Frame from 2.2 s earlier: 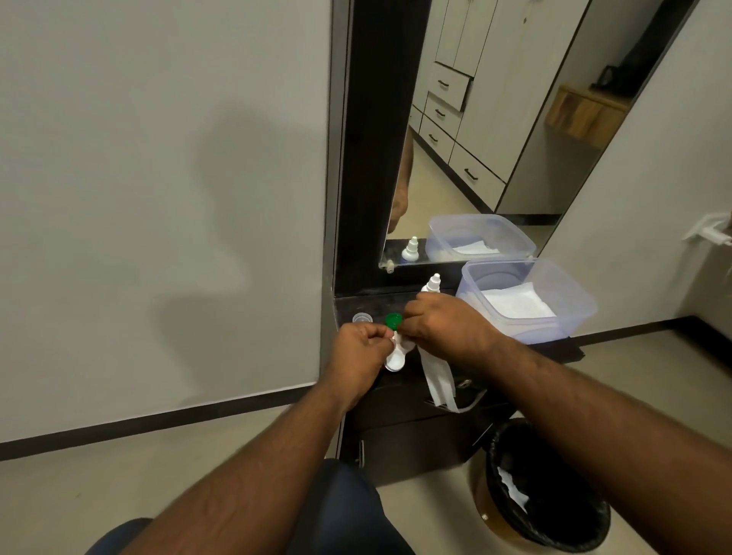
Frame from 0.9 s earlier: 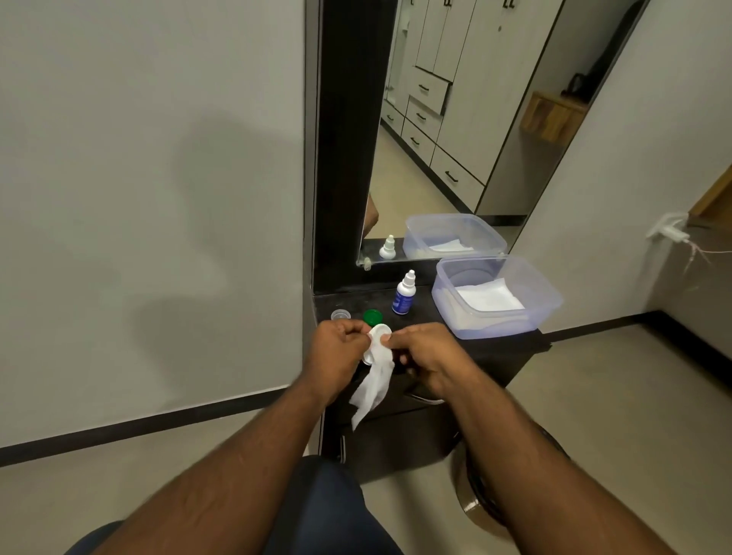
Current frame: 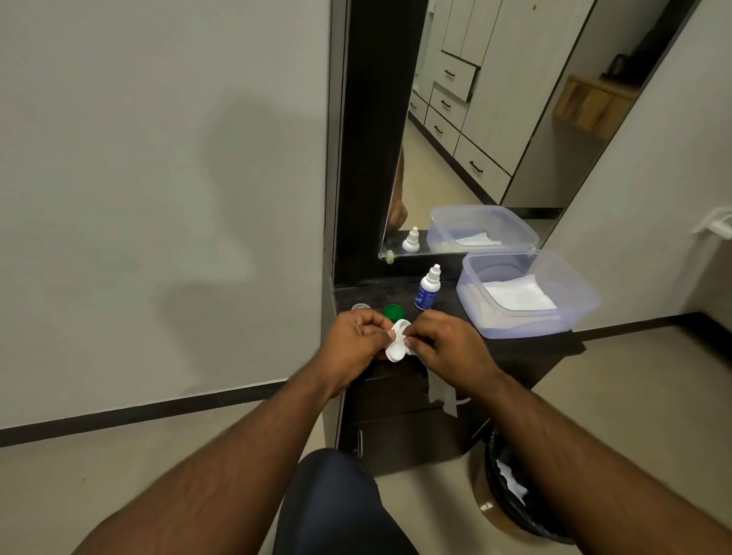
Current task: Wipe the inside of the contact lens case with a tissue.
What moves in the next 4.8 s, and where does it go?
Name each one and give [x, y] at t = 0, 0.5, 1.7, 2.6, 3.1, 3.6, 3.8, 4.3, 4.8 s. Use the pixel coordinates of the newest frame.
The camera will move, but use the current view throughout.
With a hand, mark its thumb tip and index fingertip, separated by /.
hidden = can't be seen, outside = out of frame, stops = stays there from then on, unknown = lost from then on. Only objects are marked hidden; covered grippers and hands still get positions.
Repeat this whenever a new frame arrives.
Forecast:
white contact lens case: [399, 341] [400, 341] [398, 346] [394, 345] [394, 336] [387, 334] stops
white tissue: [441, 387] [426, 383] [442, 375] [398, 379] [399, 375] [398, 378] [404, 369] [420, 389] [400, 383]
left hand: [392, 335]/[394, 331] [396, 341]/[395, 334] [398, 342]/[400, 333] [393, 339]/[391, 327] [392, 338]/[394, 314] [390, 347]/[396, 324] [392, 343]/[392, 320] stops
right hand: [405, 340]/[403, 335] [407, 341]/[403, 340] [410, 328]/[403, 323] [421, 337]/[418, 342] [409, 323]/[406, 324] [400, 323]/[396, 328] [416, 319]/[413, 319] [403, 331]/[396, 323] [415, 334]/[410, 338]

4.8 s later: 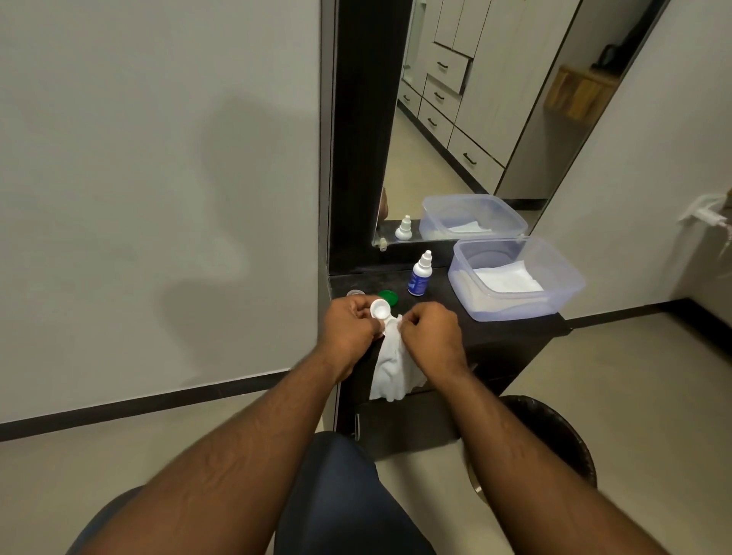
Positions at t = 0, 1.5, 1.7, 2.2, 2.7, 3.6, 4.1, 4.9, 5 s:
white tissue: [393, 364] [431, 355] [425, 374] [380, 373] [376, 368] [380, 354] [448, 318] [429, 341] [427, 340]
left hand: [382, 327]/[383, 303] [379, 328]/[385, 307] [383, 331]/[389, 311] [382, 328]/[388, 309] [382, 327]/[394, 318] [383, 317]/[393, 324] [382, 315]/[389, 310] [386, 317]/[394, 321] [385, 318]/[393, 321]
right hand: [408, 317]/[403, 321] [426, 329]/[415, 319] [419, 348]/[404, 334] [392, 337]/[399, 345] [396, 312]/[399, 317] [398, 312]/[393, 314] [469, 284]/[467, 282] [395, 320]/[384, 307] [396, 314]/[392, 304]

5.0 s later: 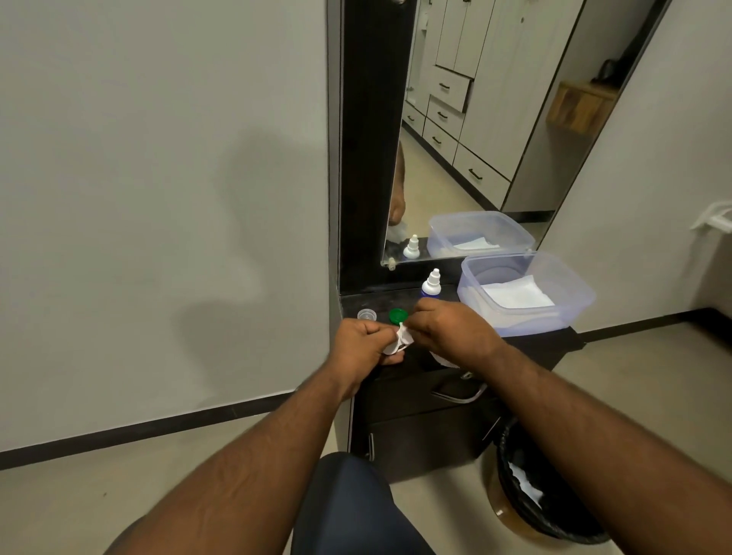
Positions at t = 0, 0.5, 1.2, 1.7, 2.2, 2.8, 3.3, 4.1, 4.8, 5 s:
white tissue: [438, 358] [418, 375] [422, 364] [441, 370] [436, 379] stops
left hand: [396, 336]/[404, 339] [392, 333]/[402, 328] [410, 354]/[404, 318] [404, 347]/[398, 321] stops
right hand: [407, 332]/[402, 323] [401, 345]/[400, 343] [424, 331]/[418, 329] [440, 321]/[434, 319] [422, 348]/[416, 329] [426, 340]/[419, 334] [424, 337]/[415, 331] [426, 341]/[416, 337] [418, 342]/[419, 337] [421, 334]/[421, 328]

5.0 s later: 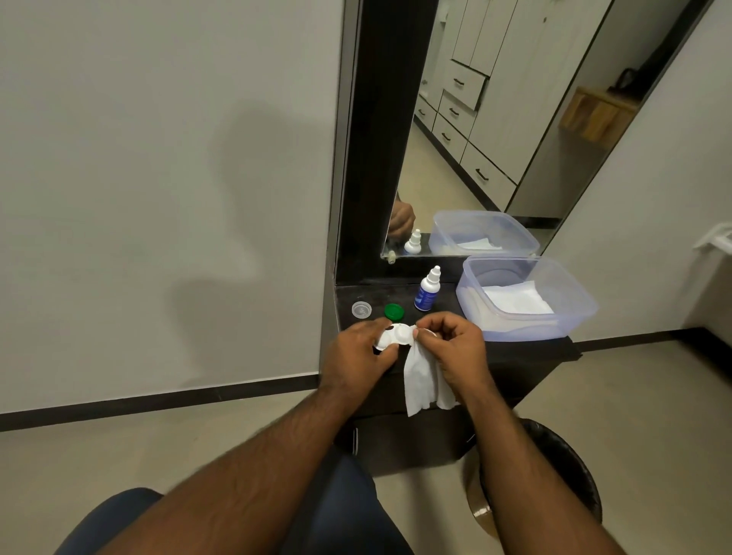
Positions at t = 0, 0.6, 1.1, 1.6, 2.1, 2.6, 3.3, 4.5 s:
white tissue: [424, 377] [423, 375] [420, 371] [423, 368] [420, 377] [422, 373] [409, 372] [407, 385]
right hand: [417, 332]/[417, 326] [415, 333]/[414, 327] [409, 324]/[408, 316] [410, 329]/[406, 313] [404, 339]/[393, 332] [394, 326]/[388, 325] [399, 320]/[395, 323] [401, 353]/[397, 341]

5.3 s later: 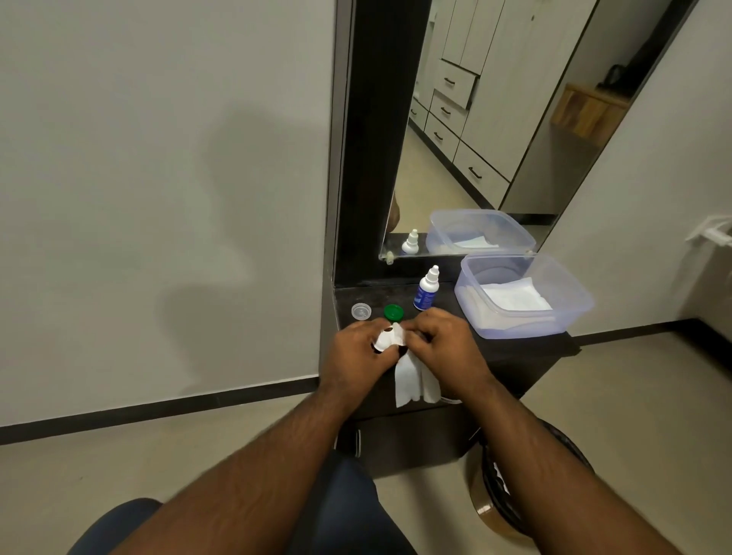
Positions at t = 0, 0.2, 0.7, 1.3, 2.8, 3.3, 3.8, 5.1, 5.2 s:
white contact lens case: [389, 339] [388, 339] [387, 338] [393, 334] [391, 336] [394, 337] [395, 329] [400, 329] [401, 329]
left hand: [401, 342]/[398, 326] [400, 343]/[398, 324] [400, 343]/[395, 323] [397, 341]/[395, 319] [387, 340]/[387, 340] [387, 341]/[386, 341] [391, 333]/[390, 334] [399, 337]/[398, 336] [399, 338]/[399, 336]
right hand: [405, 331]/[399, 325] [402, 328]/[394, 320] [397, 328]/[391, 322] [428, 324]/[423, 318] [402, 341]/[389, 332] [423, 327]/[415, 315] [401, 339]/[396, 327] [412, 338]/[400, 335] [412, 339]/[401, 338]

